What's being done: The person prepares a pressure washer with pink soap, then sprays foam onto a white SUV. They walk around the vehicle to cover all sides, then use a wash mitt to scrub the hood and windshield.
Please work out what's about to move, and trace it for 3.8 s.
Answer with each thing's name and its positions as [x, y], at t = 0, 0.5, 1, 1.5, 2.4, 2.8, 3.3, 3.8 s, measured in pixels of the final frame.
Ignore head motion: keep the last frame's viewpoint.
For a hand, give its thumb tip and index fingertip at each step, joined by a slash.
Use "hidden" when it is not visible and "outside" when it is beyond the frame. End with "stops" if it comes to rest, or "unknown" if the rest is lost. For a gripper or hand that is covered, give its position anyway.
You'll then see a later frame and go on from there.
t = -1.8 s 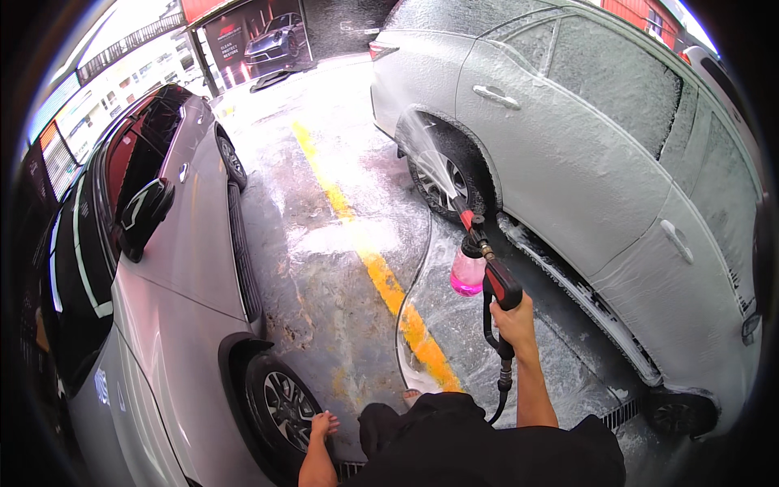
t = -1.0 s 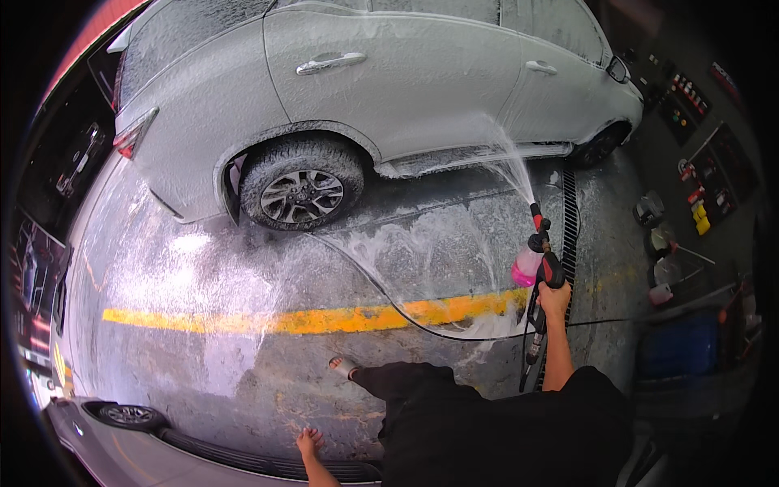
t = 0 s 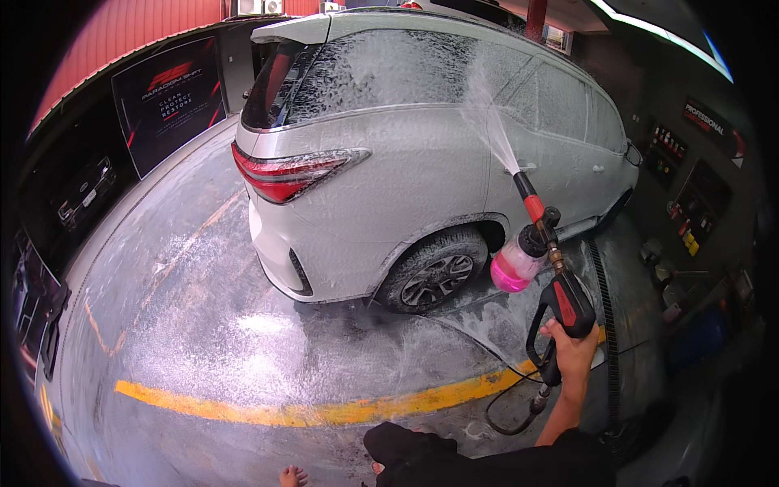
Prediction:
foam spray gun with pink soap bottle: [554, 258] [254, 292] [159, 287] [104, 278] [78, 343] [91, 296] [102, 246] [99, 219]
black pressure washer hose: [499, 420] [277, 432] [149, 393] [98, 357] [81, 361] [83, 305] [85, 263] [88, 222]
left hand: [291, 463]/[297, 466] [208, 449]/[217, 455] [152, 441]/[159, 447] [119, 366]/[123, 371] [99, 334]/[101, 339] [95, 312]/[97, 317] [88, 308]/[89, 313] [114, 246]/[115, 248]
right hand: [553, 320]/[560, 306] [269, 337]/[270, 311] [155, 336]/[161, 333] [102, 312]/[103, 310] [77, 355]/[78, 357] [88, 309]/[89, 309] [96, 260]/[98, 259] [93, 231]/[94, 229]

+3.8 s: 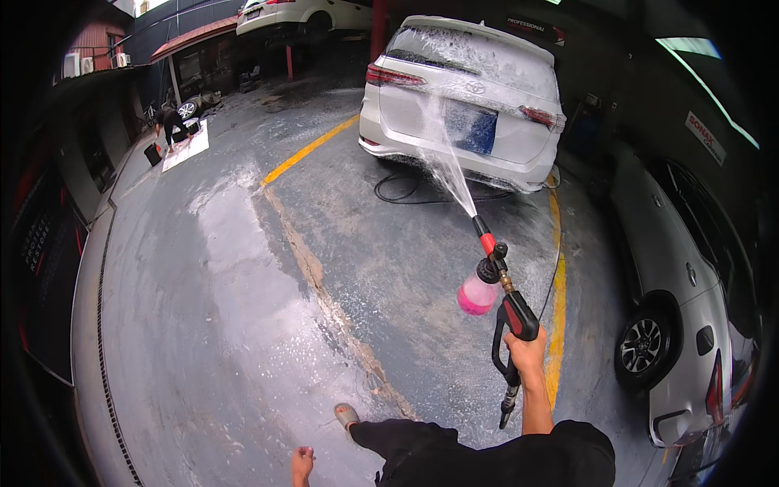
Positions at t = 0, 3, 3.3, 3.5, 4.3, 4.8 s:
foam spray gun with pink soap bottle: [505, 286] hidden outside outside [300, 98] [285, 92]
black pressure washer hose: [554, 280] [504, 394] [381, 289] [334, 228] [253, 167] [256, 134]
left hand: [312, 447]/[311, 449] [429, 394]/[463, 383] [339, 296]/[344, 300] [303, 234]/[310, 241] [239, 157]/[239, 159] [255, 126]/[257, 128]

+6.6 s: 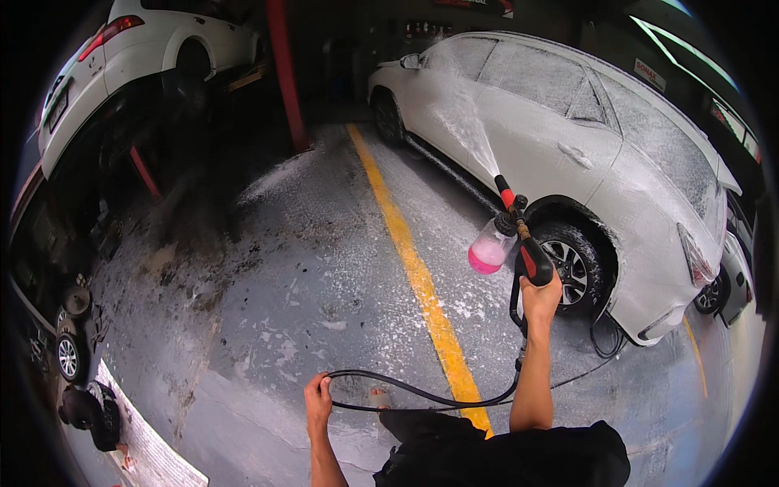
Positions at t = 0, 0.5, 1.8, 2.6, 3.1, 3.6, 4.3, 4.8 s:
foam spray gun with pink soap bottle: [521, 235] [391, 158] [376, 163] [512, 309] [588, 412] [653, 459] hidden hidden
black pressure washer hose: [402, 385] [317, 312] [301, 285] [390, 400] [463, 468] outside [674, 459] [688, 435]
left hand: [326, 379]/[327, 375] [252, 315]/[259, 319] [241, 290]/[248, 298] [335, 386]/[334, 383] [417, 454]/[415, 447] outside/[523, 481] [665, 455]/[665, 450] [705, 437]/[704, 434]
right hand: [526, 279]/[540, 255] [395, 186]/[405, 167] [375, 182]/[386, 166] [508, 348]/[524, 328] [577, 452]/[591, 433] outside/[654, 475] unknown

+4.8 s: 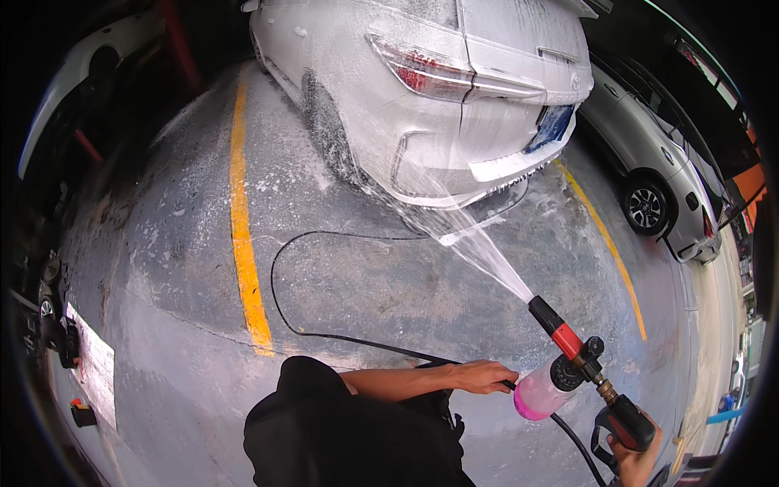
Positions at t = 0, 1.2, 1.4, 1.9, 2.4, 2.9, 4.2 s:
foam spray gun with pink soap bottle: [601, 390] [688, 218] [678, 197] [659, 159] [624, 120] [604, 95] [526, 38]
black pressure washer hose: [444, 362] [627, 259] [624, 241] [629, 192] [612, 153] [599, 120] [527, 52]
left hand: [507, 393]/[511, 385] [610, 256]/[607, 253] [609, 238]/[606, 235] [618, 189]/[616, 188] [606, 154]/[603, 153] [594, 122]/[591, 122] [523, 52]/[520, 53]
right hand: [615, 442]/[624, 430] [687, 239]/[689, 233] [679, 216]/[681, 210] [663, 174]/[664, 169] [634, 131]/[632, 127] [614, 103]/[611, 98] [531, 41]/[530, 41]

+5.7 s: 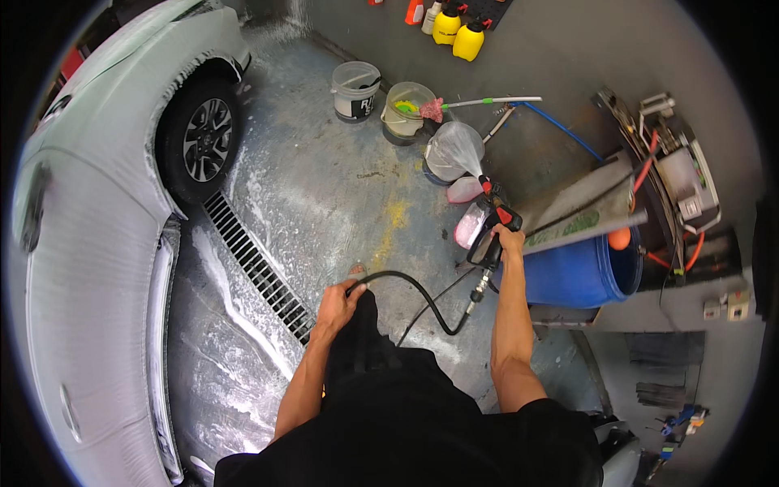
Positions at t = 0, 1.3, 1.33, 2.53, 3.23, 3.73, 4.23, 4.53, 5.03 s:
foam spray gun with pink soap bottle: [494, 219] [463, 155] [463, 155] [443, 149] [418, 132] [418, 124] stops
black pressure washer hose: [408, 280] [425, 168] [424, 168] [410, 164] [391, 190] [396, 180] [449, 158] [446, 165] [437, 167]
left hand: [364, 286]/[358, 280] [393, 176]/[390, 174] [391, 176]/[388, 174] [309, 152]/[307, 154] [303, 160]/[303, 163] [305, 157]/[304, 161] [309, 153]/[308, 158] stops
right hand: [495, 228]/[497, 227] [460, 163]/[463, 163] [460, 163]/[463, 163] [438, 156]/[444, 159] [411, 134]/[416, 136] [409, 125]/[416, 131] [416, 126]/[418, 131] [413, 126]/[422, 131] [408, 126]/[418, 134]

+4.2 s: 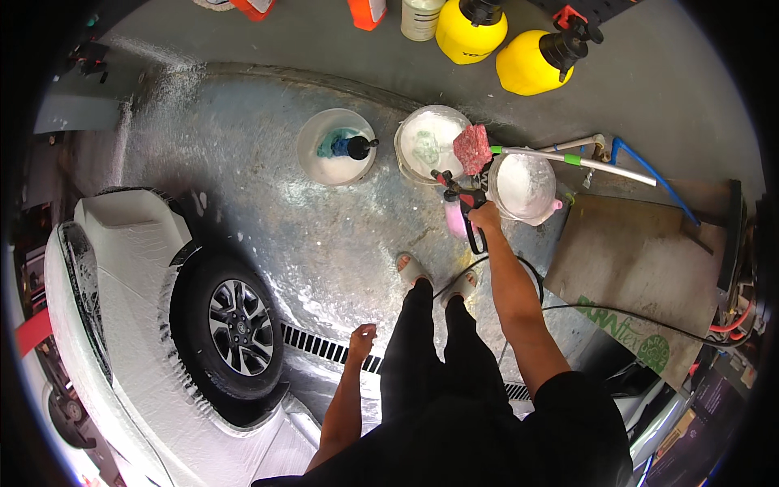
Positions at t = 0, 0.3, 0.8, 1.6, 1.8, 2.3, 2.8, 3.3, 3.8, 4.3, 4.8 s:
foam spray gun with pink soap bottle: [464, 205] [468, 200] [463, 199] [456, 200] [458, 199] [497, 230] [532, 239] [528, 239] [513, 232] [498, 233] [502, 233]
black pressure washer hose: [533, 274] [530, 277] [519, 275] [504, 276] [505, 276] [535, 305] [514, 292] [524, 349] [526, 315] [495, 321] [502, 323]
left hand: [374, 328]/[374, 326] [373, 330]/[374, 327] [368, 329]/[368, 326] [366, 328]/[367, 325] [367, 330]/[368, 326] [375, 332]/[375, 329] [508, 307]/[501, 296] [530, 274]/[518, 264] [510, 256]/[496, 251] [499, 243]/[487, 247] [501, 246]/[492, 250]
right hand: [472, 214]/[476, 215] [467, 209]/[478, 204] [459, 210]/[472, 207] [442, 208]/[463, 210] [445, 210]/[462, 212] [495, 247]/[503, 246] [524, 250]/[531, 252] [521, 244]/[523, 249] [548, 346]/[549, 338] [679, 388]/[694, 381] [734, 315]/[738, 322]

